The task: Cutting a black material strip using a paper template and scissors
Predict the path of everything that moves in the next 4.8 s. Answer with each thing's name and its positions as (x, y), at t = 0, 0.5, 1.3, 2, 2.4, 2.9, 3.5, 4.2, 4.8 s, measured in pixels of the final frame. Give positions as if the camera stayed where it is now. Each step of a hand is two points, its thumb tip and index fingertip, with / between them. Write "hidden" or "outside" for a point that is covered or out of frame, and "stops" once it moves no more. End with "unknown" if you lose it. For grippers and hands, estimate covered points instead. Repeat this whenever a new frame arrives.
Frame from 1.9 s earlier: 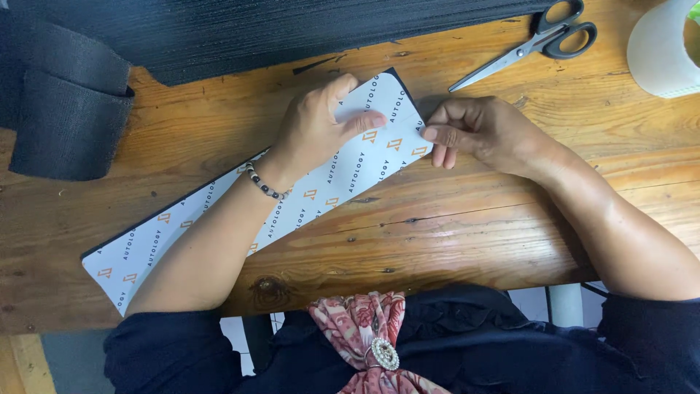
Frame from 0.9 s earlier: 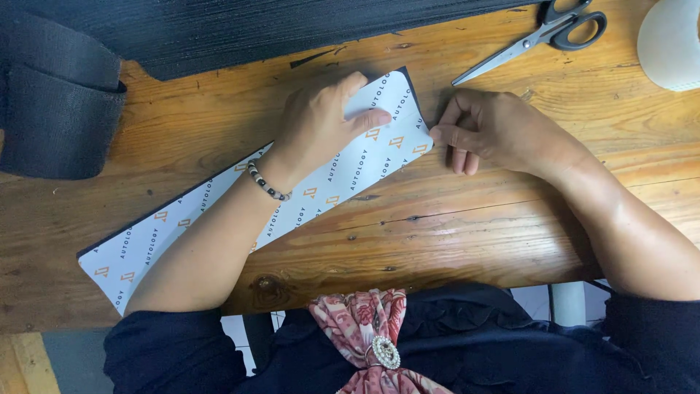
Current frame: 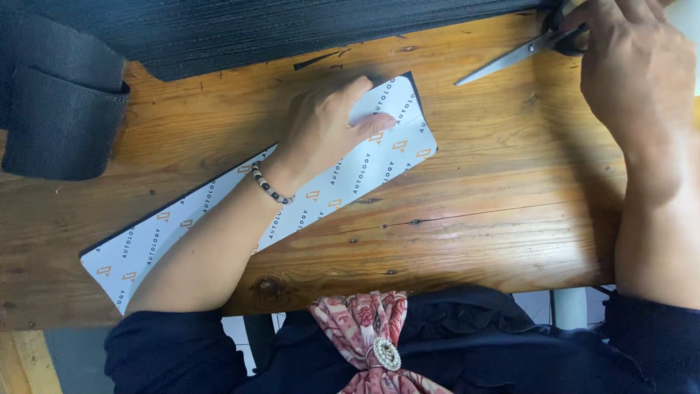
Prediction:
white printed paper template on black strip: (269, 192) (268, 191) (264, 193) (248, 190) (248, 188) stops
black-handled scissors: (542, 42) (531, 45) (488, 112) (430, 138) (424, 136) (418, 134) stops
left hand: (393, 122)/(362, 102) (393, 121)/(357, 105) (359, 100)/(310, 104) (328, 81)/(305, 81) (330, 80)/(307, 80) stops
right hand: (598, 42)/(572, 24) (573, 46)/(569, 26) (488, 169)/(503, 114) (422, 187)/(452, 141) (413, 184)/(444, 142) (409, 182)/(439, 142) (405, 178)/(438, 142) stops

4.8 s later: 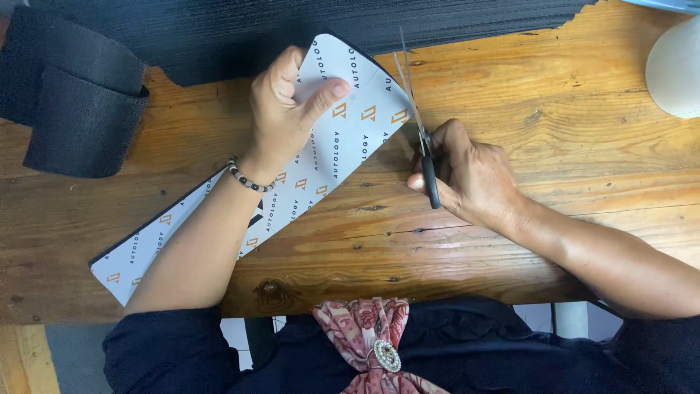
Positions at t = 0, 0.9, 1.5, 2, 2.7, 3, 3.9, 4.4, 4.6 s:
right hand: (411, 180)/(441, 148) (411, 182)/(439, 149) (410, 183)/(437, 150) (411, 180)/(440, 149) (411, 179)/(442, 153) (420, 180)/(444, 150) (408, 186)/(433, 155) (397, 190)/(419, 159) (393, 186)/(418, 154)

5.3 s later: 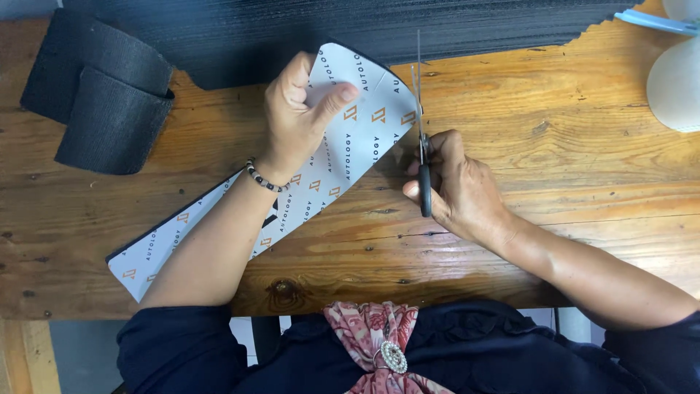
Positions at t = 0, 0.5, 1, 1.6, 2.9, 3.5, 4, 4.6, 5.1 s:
right hand: (406, 188)/(432, 154) (409, 187)/(435, 158) (405, 187)/(429, 160) (405, 186)/(428, 159) (401, 185)/(429, 157) (401, 188)/(422, 158) (407, 192)/(413, 168) (408, 197)/(407, 180) (407, 196)/(407, 182)

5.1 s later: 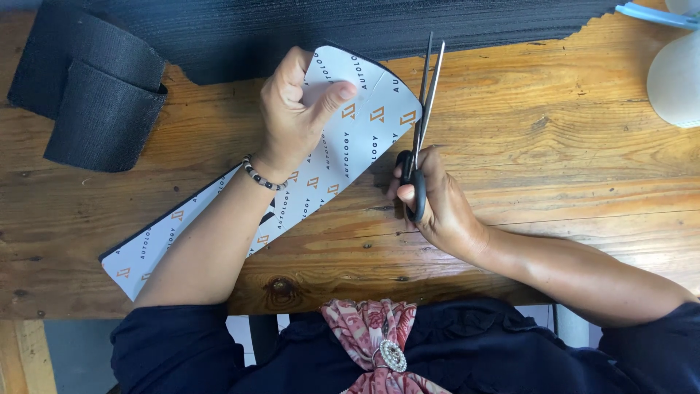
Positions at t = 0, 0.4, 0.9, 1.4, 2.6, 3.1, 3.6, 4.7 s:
black-handled scissors: (420, 140) (423, 138) (443, 128) (437, 143) (428, 138) (429, 137) stops
right hand: (405, 189)/(405, 175) (407, 185)/(418, 170) (437, 178)/(456, 146) (431, 193)/(457, 150) (413, 186)/(445, 154) (415, 187)/(454, 154) (414, 183)/(461, 152) (416, 186)/(462, 147)

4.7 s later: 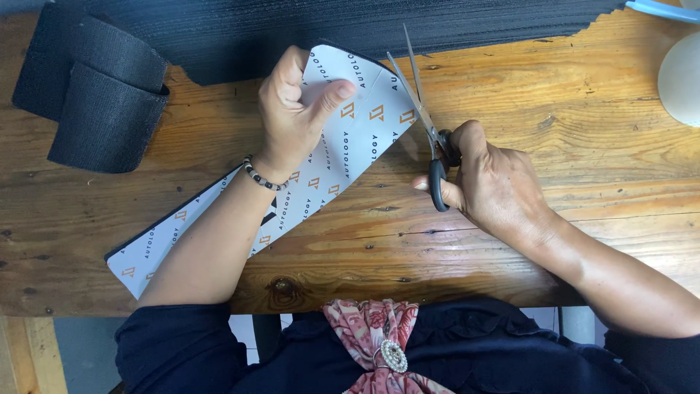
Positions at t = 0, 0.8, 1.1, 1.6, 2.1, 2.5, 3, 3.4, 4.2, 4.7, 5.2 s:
white printed paper template on black strip: (275, 181) (275, 180) (274, 181) (274, 180) (276, 180) (275, 179) (275, 180) (275, 180) (275, 179) (279, 199) (271, 207)
black-handled scissors: (433, 134) (459, 125) (438, 138) (431, 141) (431, 141) (430, 140) (429, 138) (430, 137) (497, 90) (495, 77) (446, 113)
left hand: (350, 83)/(330, 79) (352, 85)/(332, 81) (351, 85)/(332, 79) (351, 86)/(332, 79) (352, 86)/(333, 80) (351, 84)/(331, 79) (350, 84)/(329, 80) (350, 84)/(327, 82) (352, 85)/(331, 82) (409, 147)/(371, 131) (414, 160)/(384, 139)
right hand: (417, 187)/(464, 147) (457, 171)/(476, 144) (425, 188)/(460, 148) (417, 191)/(454, 150) (417, 191)/(453, 151) (415, 190)/(455, 151) (412, 189)/(458, 154) (413, 186)/(462, 151) (481, 144)/(489, 111) (458, 138)/(481, 100) (432, 149)/(454, 111)

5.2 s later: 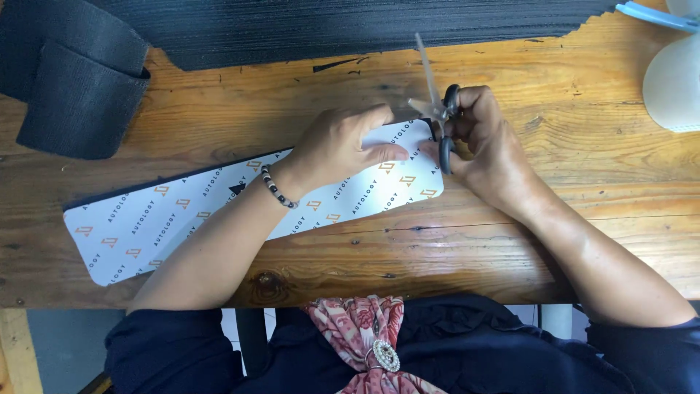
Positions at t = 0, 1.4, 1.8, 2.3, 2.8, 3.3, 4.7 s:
white printed paper template on black strip: (258, 201) (249, 186) stops
black-handled scissors: (440, 113) (447, 155) (445, 154) (443, 154) (443, 154) (441, 154) (440, 146)
left hand: (406, 158)/(376, 136) (375, 119)/(348, 111) (378, 124)/(357, 110) (379, 125)/(364, 108) (383, 130)/(357, 119) (381, 126)/(363, 114) (376, 121)/(350, 111)
right hand: (424, 148)/(448, 111) (446, 214)/(469, 175) (442, 212)/(470, 167) (442, 215)/(464, 168) (440, 214)/(465, 167) (435, 217)/(474, 166) (428, 201)/(473, 156)

